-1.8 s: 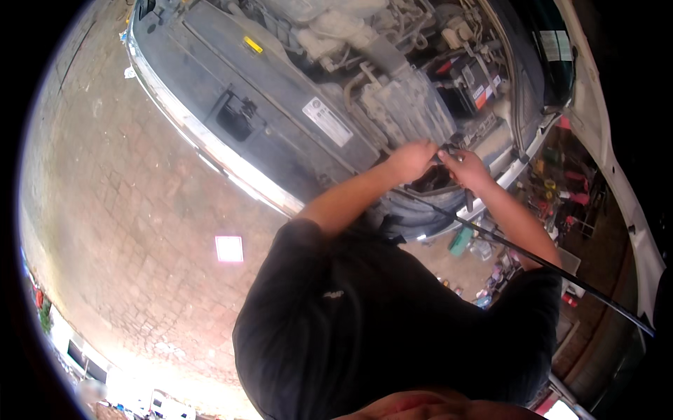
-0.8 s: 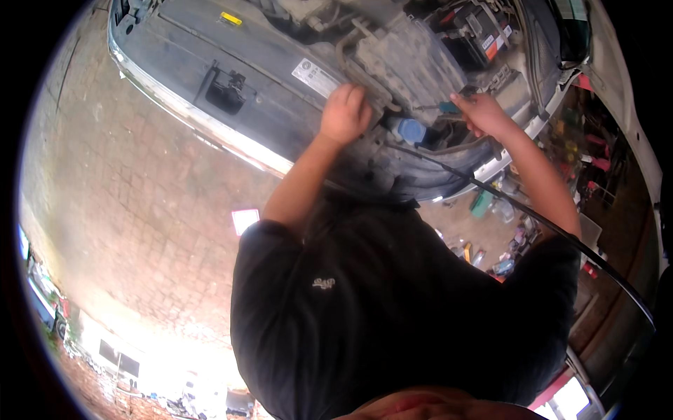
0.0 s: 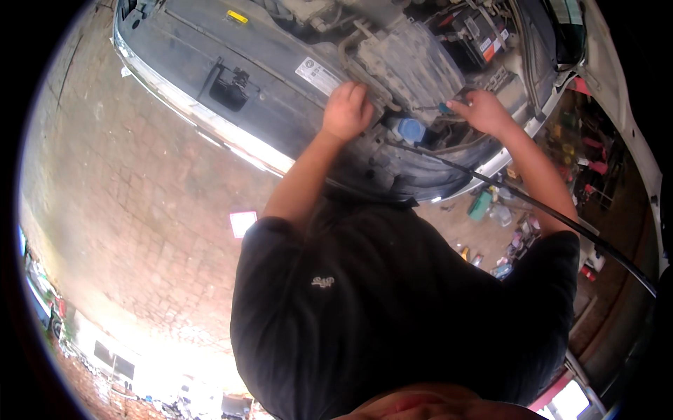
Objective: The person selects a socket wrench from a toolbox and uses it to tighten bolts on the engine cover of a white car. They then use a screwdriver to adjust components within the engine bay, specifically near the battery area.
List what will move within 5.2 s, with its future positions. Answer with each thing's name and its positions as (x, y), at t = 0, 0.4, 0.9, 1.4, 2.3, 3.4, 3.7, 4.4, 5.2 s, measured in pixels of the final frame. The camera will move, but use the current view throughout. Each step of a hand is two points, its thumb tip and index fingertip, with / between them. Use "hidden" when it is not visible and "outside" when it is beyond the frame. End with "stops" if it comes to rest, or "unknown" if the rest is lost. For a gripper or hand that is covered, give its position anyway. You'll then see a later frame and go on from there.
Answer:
ratchet wrench with teal screwdriver extension: (447, 107) (450, 108) (451, 106) (449, 109) (450, 107) (453, 107) (449, 107) (434, 72) (412, 65)
left hand: (367, 100)/(366, 86) (365, 99)/(366, 87) (411, 116)/(414, 106) (415, 112)/(413, 108) (418, 115)/(414, 109) (420, 115)/(416, 109) (419, 113)/(415, 105) (359, 94)/(359, 82) (362, 96)/(360, 82)
right hand: (451, 108)/(467, 103) (452, 114)/(463, 103) (446, 112)/(459, 104) (451, 111)/(471, 111) (456, 113)/(467, 104) (454, 103)/(471, 113) (453, 116)/(453, 98) (434, 73)/(455, 78) (416, 68)/(435, 67)

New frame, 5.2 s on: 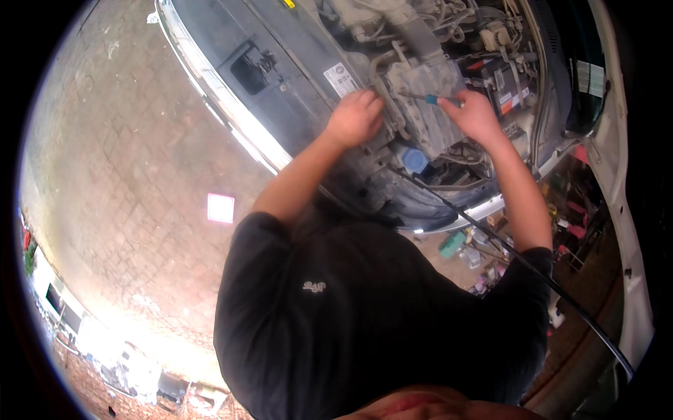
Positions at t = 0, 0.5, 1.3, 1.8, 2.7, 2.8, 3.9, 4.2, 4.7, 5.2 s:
ratchet wrench with teal screwdriver extension: (435, 100) (430, 97) (454, 98) (449, 101) (449, 105) (447, 103) (450, 103) (450, 105) (452, 96) (456, 103)
left hand: (378, 116)/(381, 102) (395, 115)/(398, 91) (434, 106)/(435, 94) (432, 107)/(430, 97) (425, 108)/(425, 98) (425, 108)/(425, 98) (426, 106)/(425, 95) (436, 110)/(434, 98) (435, 106)/(431, 97) (431, 107)/(433, 96)
right hand: (439, 104)/(456, 108) (460, 104)/(439, 91) (460, 116)/(454, 105) (464, 106)/(464, 100) (453, 121)/(453, 118) (456, 120)/(456, 114) (454, 120)/(451, 114) (468, 106)/(462, 95) (461, 104)/(460, 100) (464, 110)/(463, 99)

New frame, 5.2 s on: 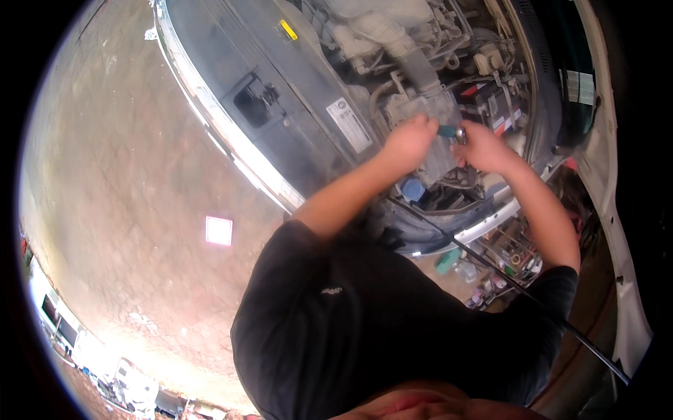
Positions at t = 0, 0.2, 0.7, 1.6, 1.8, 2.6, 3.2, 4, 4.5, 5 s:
ratchet wrench with teal screwdriver extension: (451, 132) (450, 133) (455, 132) (438, 125) (439, 123) (431, 99) (437, 99) (433, 100) (428, 102) (445, 93)
left hand: (428, 137)/(429, 126) (431, 137)/(433, 123) (437, 138)/(440, 127) (394, 120)/(391, 101) (384, 117)/(382, 101) (384, 117)/(381, 107) (383, 118)/(380, 108) (383, 118)/(381, 107) (404, 117)/(404, 93) (434, 106)/(430, 91)
right hand: (459, 140)/(458, 129) (461, 144)/(458, 134) (464, 132)/(459, 124) (442, 125)/(452, 135) (447, 119)/(456, 133) (439, 94)/(447, 110) (442, 112)/(445, 97) (455, 116)/(449, 110) (451, 102)/(446, 95) (448, 108)/(448, 101)

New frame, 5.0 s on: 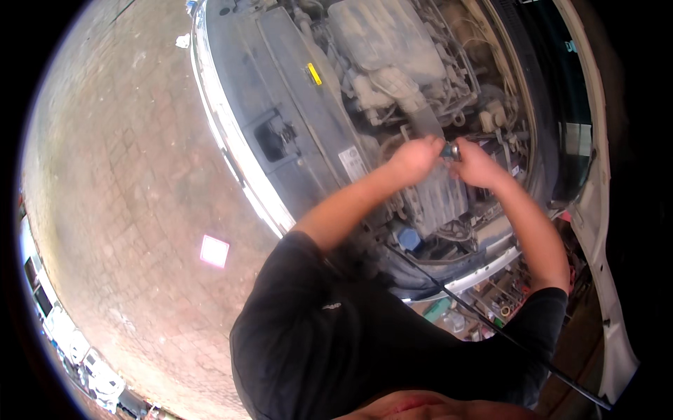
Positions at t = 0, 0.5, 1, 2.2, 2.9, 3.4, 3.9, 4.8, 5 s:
ratchet wrench with teal screwdriver extension: (449, 150) (449, 156) (450, 155) (455, 154) (442, 152) (435, 150) (436, 155) (444, 153) (444, 150)
left hand: (438, 162)/(436, 147) (432, 161)/(434, 150) (434, 161)/(435, 150) (435, 159)/(436, 150) (434, 159)/(427, 144) (397, 158)/(399, 145) (402, 155)/(402, 147) stops
right hand: (450, 165)/(451, 158) (442, 170)/(445, 169) (451, 168)/(454, 161) (451, 169)/(454, 168) (446, 143)/(456, 161) (451, 158)/(455, 144) (448, 163)/(456, 151) (447, 164)/(450, 147) (446, 160)/(451, 143)

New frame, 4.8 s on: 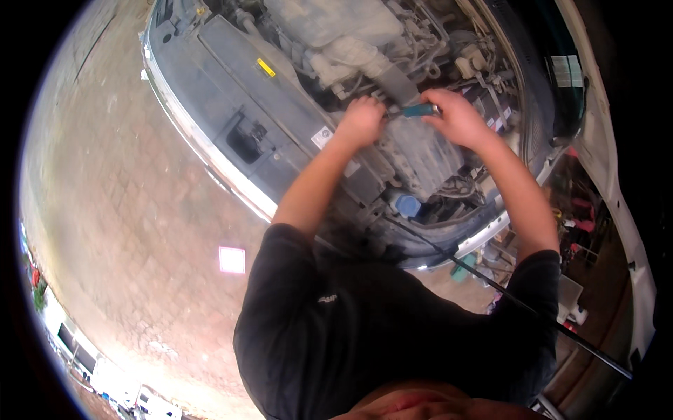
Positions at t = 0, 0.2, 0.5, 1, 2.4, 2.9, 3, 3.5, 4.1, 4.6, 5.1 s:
ratchet wrench with teal screwdriver extension: (421, 109) (419, 107) (471, 118) (498, 160) (464, 185) (470, 187) (472, 189) (468, 184) (468, 185) (450, 181) (459, 173)
left hand: (383, 121)/(380, 113) (385, 117)/(382, 110) (373, 124)/(369, 110) (346, 191)/(327, 174) (366, 211)/(340, 187) (374, 224)/(354, 195) unknown
right hand: (427, 120)/(425, 102) (424, 116)/(425, 98) (470, 125)/(478, 117) (503, 165)/(504, 161) (458, 183)/(464, 187) (473, 193)/(474, 193) (472, 198)/(469, 194) (469, 191)/(476, 184) (471, 189)/(471, 185) (457, 162)/(447, 169) (442, 160)/(441, 161)

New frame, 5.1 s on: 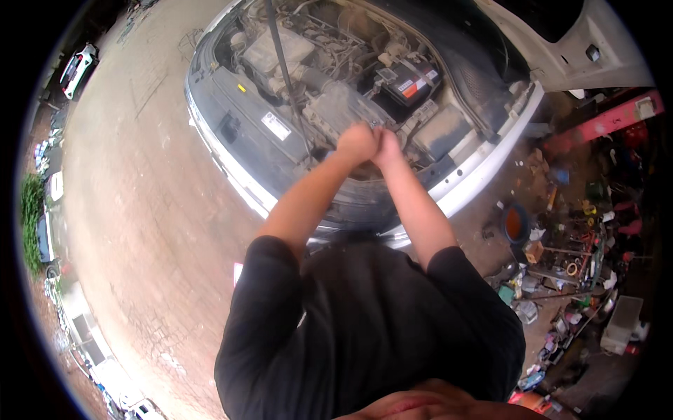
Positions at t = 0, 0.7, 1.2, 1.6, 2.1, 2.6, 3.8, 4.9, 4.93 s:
ratchet wrench with teal screwdriver extension: (376, 130) (346, 131) (331, 146) (342, 143) (348, 137) (338, 128) (339, 133) (340, 129) (344, 128)
left hand: (372, 133)/(354, 133) (348, 133)/(337, 133) (344, 140)/(336, 143) (339, 141)/(344, 134) (352, 140)/(349, 126) (355, 133)/(349, 125) (346, 133)/(338, 125) (342, 133)/(342, 122) (347, 133)/(348, 121)
right hand: (367, 131)/(361, 128) (340, 141)/(346, 131) (341, 148)/(332, 145) (346, 143)/(338, 142) (354, 140)/(349, 138) (343, 133)/(336, 131) (353, 136)/(343, 135) stops

